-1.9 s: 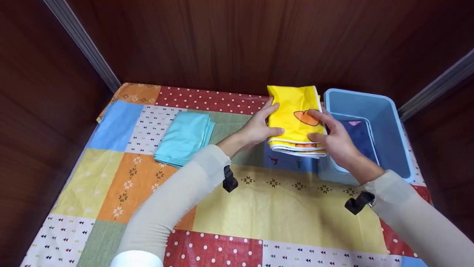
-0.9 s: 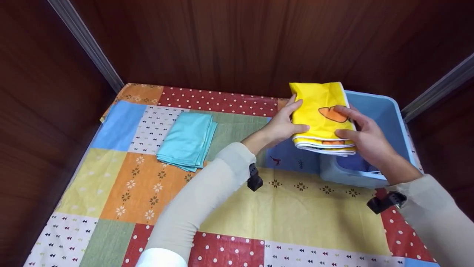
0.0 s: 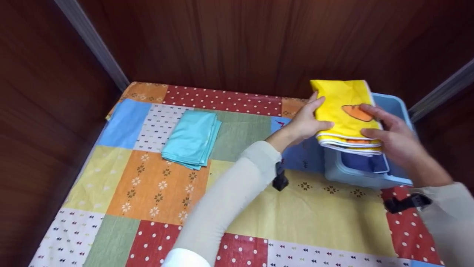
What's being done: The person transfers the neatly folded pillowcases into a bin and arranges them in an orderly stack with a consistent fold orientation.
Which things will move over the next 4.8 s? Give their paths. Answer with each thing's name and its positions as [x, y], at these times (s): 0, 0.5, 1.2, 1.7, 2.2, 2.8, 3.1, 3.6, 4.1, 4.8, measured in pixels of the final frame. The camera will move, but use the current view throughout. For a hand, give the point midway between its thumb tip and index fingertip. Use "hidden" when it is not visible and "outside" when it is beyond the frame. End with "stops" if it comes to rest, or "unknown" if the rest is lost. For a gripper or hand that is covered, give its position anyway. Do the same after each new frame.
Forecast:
folded yellow pillowcase with orange print: [345, 116] [358, 114] [373, 112] [385, 109] [395, 110] [395, 114] [397, 116] [357, 142] stops
left hand: [331, 106] [342, 104] [357, 105] [369, 102] [379, 101] [378, 105] [380, 105] [376, 111] [367, 109] [327, 105]
right hand: [361, 113] [374, 111] [392, 109] [405, 106] [415, 105] [415, 109] [416, 110] [425, 112] [418, 108] [377, 113]

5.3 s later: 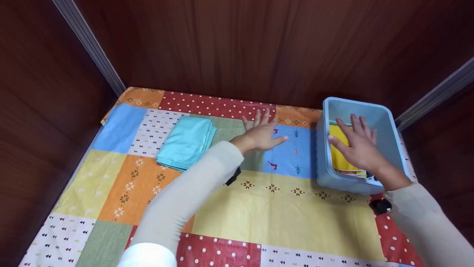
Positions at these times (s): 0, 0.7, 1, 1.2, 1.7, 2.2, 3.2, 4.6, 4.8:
folded turquoise pillowcase: [187, 142] [187, 142] [187, 142] [187, 142] [187, 142] [187, 142] [187, 142] [188, 156] [187, 158]
left hand: [286, 123] [255, 124] [243, 125] [234, 125] [213, 130] [192, 136] [170, 142] [176, 145] [177, 147]
right hand: [337, 126] [307, 129] [292, 133] [281, 136] [263, 144] [246, 149] [208, 155] stops

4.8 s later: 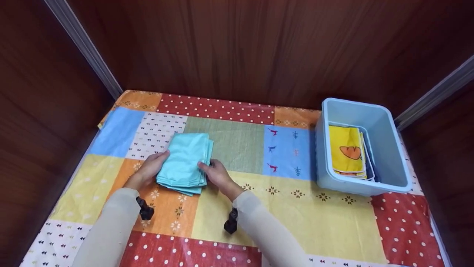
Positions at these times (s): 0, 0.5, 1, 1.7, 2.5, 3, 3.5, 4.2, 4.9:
folded turquoise pillowcase: [185, 162] [185, 164] [185, 162] [189, 166] [191, 159] [191, 155] [187, 151] [185, 143] [184, 136]
left hand: [175, 151] [174, 154] [175, 153] [183, 156] [183, 150] [182, 145] [179, 141] [175, 133] [174, 125]
right hand: [206, 160] [203, 164] [202, 159] [205, 160] [207, 153] [207, 149] [205, 145] [202, 138] [202, 131]

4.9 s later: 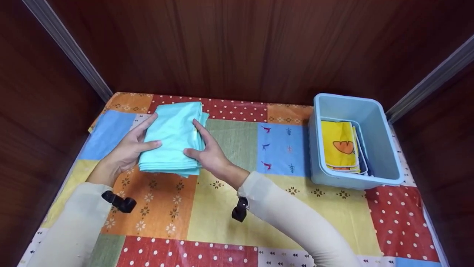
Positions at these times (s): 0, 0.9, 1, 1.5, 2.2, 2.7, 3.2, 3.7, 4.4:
folded turquoise pillowcase: [173, 139] [178, 137] [180, 136] [190, 135] [203, 137] [214, 135] [222, 136] [231, 136] [246, 136]
left hand: [165, 126] [168, 125] [170, 124] [178, 122] [190, 125] [201, 123] [209, 122] [218, 122] [234, 121]
right hand: [193, 132] [198, 130] [200, 129] [209, 128] [222, 131] [234, 129] [241, 130] [250, 131] [266, 131]

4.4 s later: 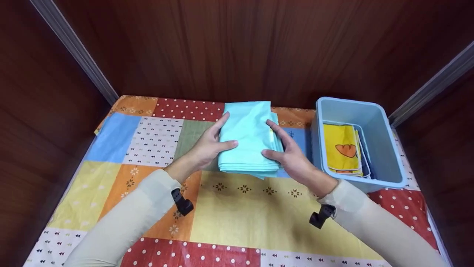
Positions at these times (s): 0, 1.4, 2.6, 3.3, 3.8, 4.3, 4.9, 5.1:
folded turquoise pillowcase: [249, 139] [277, 136] [308, 134] [326, 131] [338, 130] [348, 130] [358, 130] [362, 130]
left hand: [237, 124] [264, 121] [295, 119] [313, 116] [324, 118] [335, 117] [343, 119] [346, 119]
right hand: [269, 133] [297, 130] [328, 129] [347, 127] [359, 126] [369, 126] [380, 125] [384, 125]

